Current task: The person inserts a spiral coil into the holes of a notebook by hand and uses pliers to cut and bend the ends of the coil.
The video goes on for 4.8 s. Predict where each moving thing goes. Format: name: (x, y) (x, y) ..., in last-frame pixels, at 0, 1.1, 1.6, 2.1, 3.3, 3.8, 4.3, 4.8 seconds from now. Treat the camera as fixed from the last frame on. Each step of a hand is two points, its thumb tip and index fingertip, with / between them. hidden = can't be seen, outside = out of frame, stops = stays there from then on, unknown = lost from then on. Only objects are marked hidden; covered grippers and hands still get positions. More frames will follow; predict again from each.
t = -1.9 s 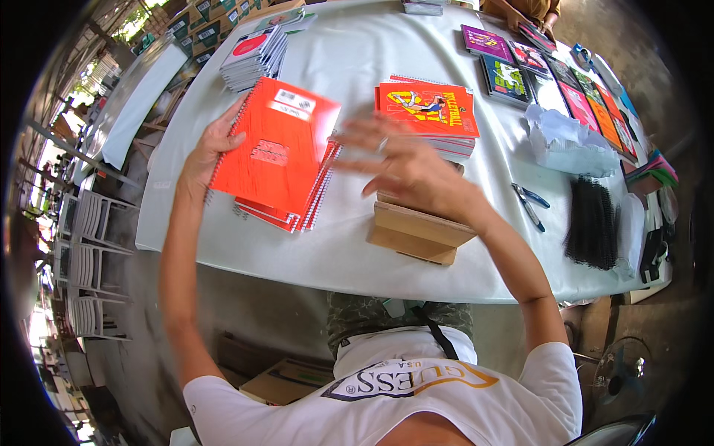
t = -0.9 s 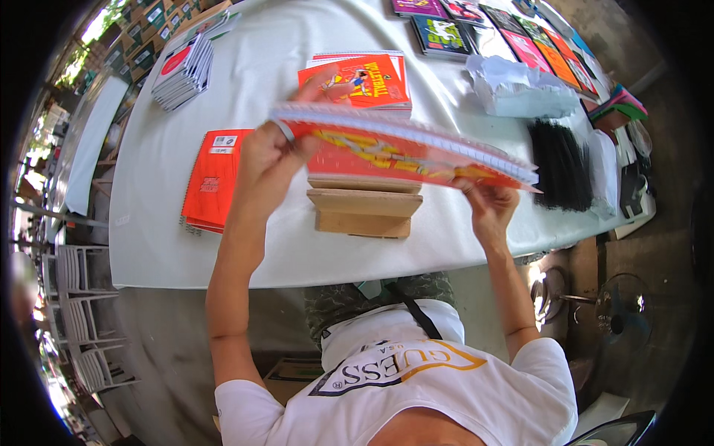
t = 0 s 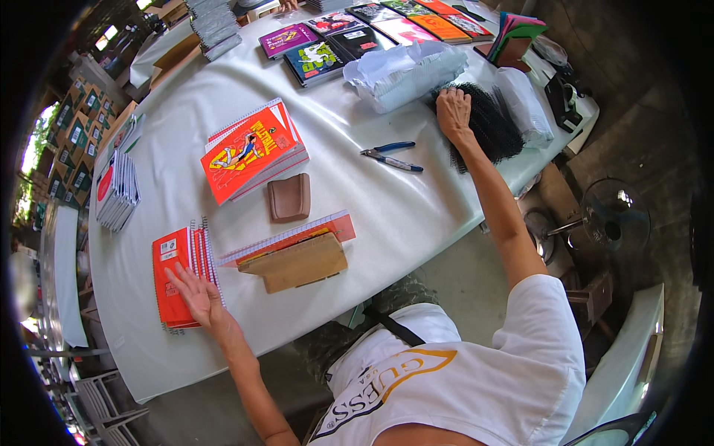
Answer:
red volleyball notebook: (290, 240) (284, 240) (281, 240) (280, 250) (297, 236) stops
black spiral coil: hidden (402, 197) (407, 198) (377, 224) (370, 202) (360, 205) (344, 213) (321, 225)
brown leather pad: (289, 197) (289, 197) (289, 197) (285, 200) (337, 195) (308, 209) (292, 220) (273, 229)
left hand: (206, 281)/(169, 270) (327, 221)/(328, 179) (353, 223)/(344, 181) (361, 239)/(355, 188) (327, 232)/(284, 172) (316, 236)/(267, 179) (300, 240)/(248, 188) (280, 247)/(226, 201)
right hand: (443, 98)/(446, 96) (363, 211)/(356, 210) (358, 212)/(357, 205) (296, 210)/(287, 192) (386, 167)/(336, 182) (339, 192)/(306, 207) (306, 207)/(289, 217) (294, 224)/(269, 224)

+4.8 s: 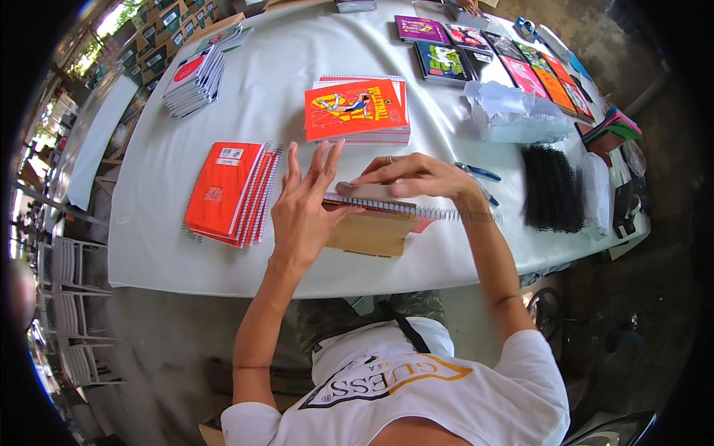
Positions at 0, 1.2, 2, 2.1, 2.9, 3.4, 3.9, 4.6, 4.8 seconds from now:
red volleyball notebook: (371, 209) (369, 207) (351, 200) (344, 200) (342, 188) (342, 190) (327, 183) (224, 185) (223, 185)
red volleyball notebook: (354, 109) (354, 109) (354, 109) (354, 109) (354, 109) (354, 109) (354, 109) (354, 110) (375, 109)
black spiral coil: (411, 210) (374, 202) (368, 211) (391, 211) (390, 196) (390, 196) (340, 178) (249, 189) (255, 187)
brown leather pad: (374, 190) (347, 184) hidden hidden (382, 175) stops
blue-handled pliers: (479, 178) (479, 178) (474, 176) (472, 177) (443, 243) (417, 259) (422, 225) (478, 176) (478, 176)
left hand: (355, 210)/(337, 141) (326, 195)/(300, 158) (299, 254)/(307, 234) (350, 263)/(355, 241) (375, 238)/(381, 201) (370, 235)/(381, 199) (298, 206)/(322, 168) (235, 226)/(227, 186) (272, 187)/(261, 147)
right hand: (395, 195)/(363, 184) (368, 183)/(347, 171) (460, 183)/(470, 160) (469, 186)/(475, 167) (428, 261)/(431, 234) (401, 272)/(403, 239) (418, 222)/(409, 213) (390, 105)/(409, 116) (411, 108)/(423, 112)

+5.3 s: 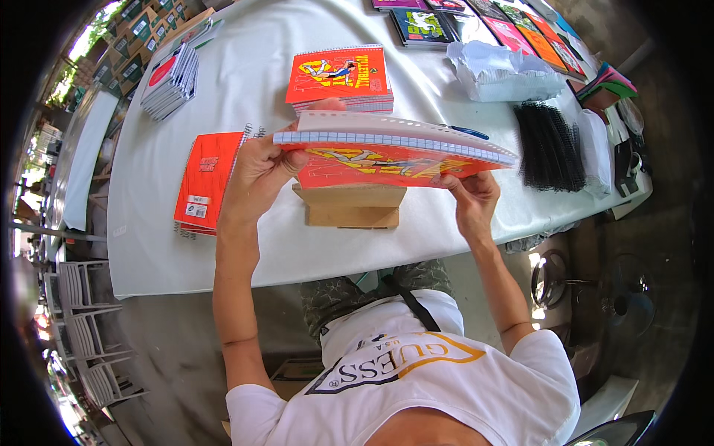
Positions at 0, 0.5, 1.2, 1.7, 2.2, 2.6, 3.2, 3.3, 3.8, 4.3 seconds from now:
red volleyball notebook: (390, 154) (361, 175) (357, 176) (357, 176) (352, 175) (352, 179) (341, 187) (339, 186) (355, 181) (357, 180)
black spiral coil: hidden hidden hidden (492, 156) (483, 170) (482, 177) (460, 195) (460, 195) (460, 180) (445, 177)
brown leather pad: (367, 144) (367, 144) (367, 144) (367, 144) (367, 144) (367, 144) (358, 147) (366, 145) (434, 161) (417, 159)
left hand: (302, 147)/(312, 119) (309, 179)/(300, 132) (265, 192)/(222, 163) (406, 179)/(410, 120) (411, 175)/(425, 143) (425, 186)/(438, 146) (435, 211)/(441, 156) (430, 215)/(436, 153) (413, 186)/(404, 103) (398, 184)/(388, 103)
right hand: (443, 178)/(451, 163) (410, 198)/(414, 175) (518, 119)/(520, 116) (466, 149)/(460, 139) (447, 173)/(443, 164) (444, 180)/(447, 165) (378, 160)/(361, 146) (377, 158)/(361, 143) (457, 163)/(421, 154) (438, 158)/(401, 150)

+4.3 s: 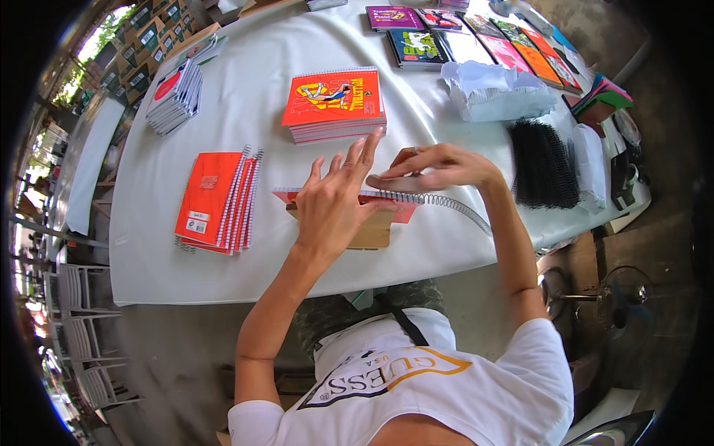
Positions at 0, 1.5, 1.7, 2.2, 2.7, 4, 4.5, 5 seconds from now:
red volleyball notebook: (348, 202) (345, 197) (348, 199) (350, 196) (348, 197) (314, 186) (257, 185) (211, 150)
black spiral coil: (433, 200) (366, 188) (383, 194) (355, 184) (356, 185) (363, 181) (255, 148) (203, 116)
brown leather pad: (404, 183) (354, 178) (347, 177) (332, 172) (345, 161) (355, 167) stops
blue-handled pliers: (456, 157) (456, 157) (456, 157) (456, 157) (456, 157) (389, 245) (420, 177) (453, 156)
left hand: (388, 206)/(376, 129) (333, 191)/(257, 150) (324, 192)/(268, 155) (312, 190)/(265, 156) (300, 185)/(298, 147) (363, 222)/(349, 182) (239, 186)/(233, 148) (149, 205)/(163, 151)
right hand: (424, 182)/(391, 173) (361, 176)/(339, 165) (354, 174)/(333, 168) (338, 168)/(324, 162) (347, 180)/(339, 155) (387, 253)/(381, 225) (419, 175)/(409, 170) (302, 154)/(302, 91)

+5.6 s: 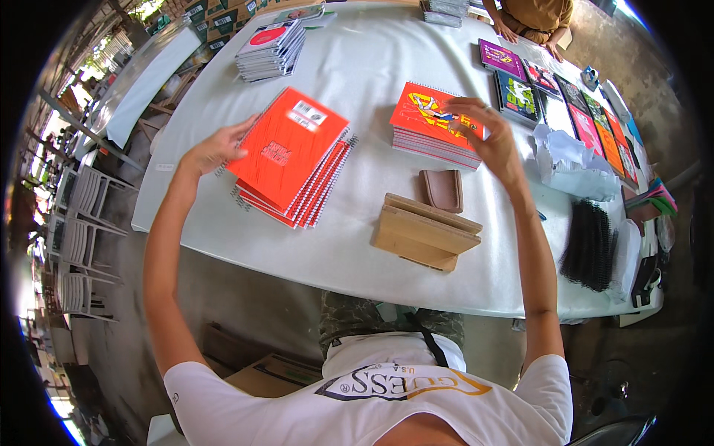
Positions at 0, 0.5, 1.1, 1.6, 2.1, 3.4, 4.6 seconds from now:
red volleyball notebook: (287, 147) (294, 160) stops
red volleyball notebook: (433, 115) (462, 115) (482, 199) (442, 218) (429, 219) stops
left hand: (245, 165)/(258, 124) (276, 138)/(271, 96) (427, 166)/(440, 145) (407, 229)/(380, 167) (357, 198)/(312, 146) (482, 234)/(504, 204) (486, 240)/(502, 211)
right hand: (448, 129)/(443, 111) (486, 130)/(496, 136) (503, 234)/(509, 221) (451, 263)/(471, 222) (569, 207)/(571, 205) (512, 247)/(519, 234) (512, 250)/(509, 236)

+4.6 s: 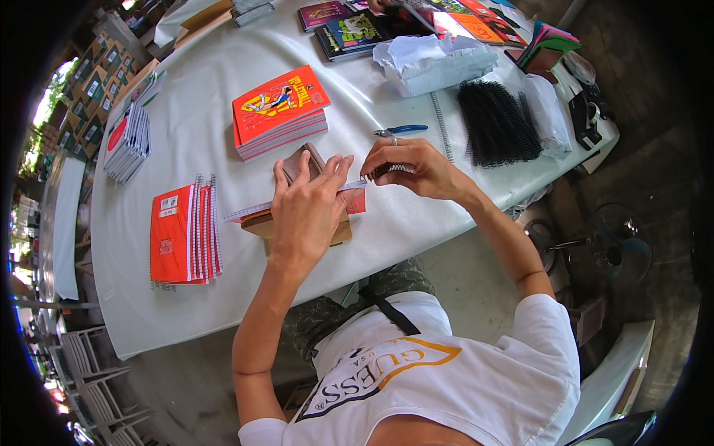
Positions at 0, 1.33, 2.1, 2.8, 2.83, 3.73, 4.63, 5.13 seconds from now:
black spiral coil: (407, 169) (414, 184) (395, 179) (395, 177) (392, 177) (376, 179) (323, 188) (308, 189)
brown leather pad: (302, 163) (302, 163) (362, 171) (346, 165) (341, 167) (333, 165) (284, 176) (269, 175)
left hand: (352, 193)/(350, 157) (366, 211)/(370, 163) (357, 195)/(323, 123) (336, 200)/(302, 132) (334, 200)/(301, 133) (320, 203)/(278, 138) (278, 203)/(195, 168) (258, 204)/(206, 180)
right hand: (383, 185)/(367, 176) (364, 144)/(357, 139) (386, 165)/(355, 166) (378, 154)/(333, 164) (380, 155)/(335, 165) (344, 170)/(315, 174) (292, 178)/(283, 177) (271, 163)/(256, 168)

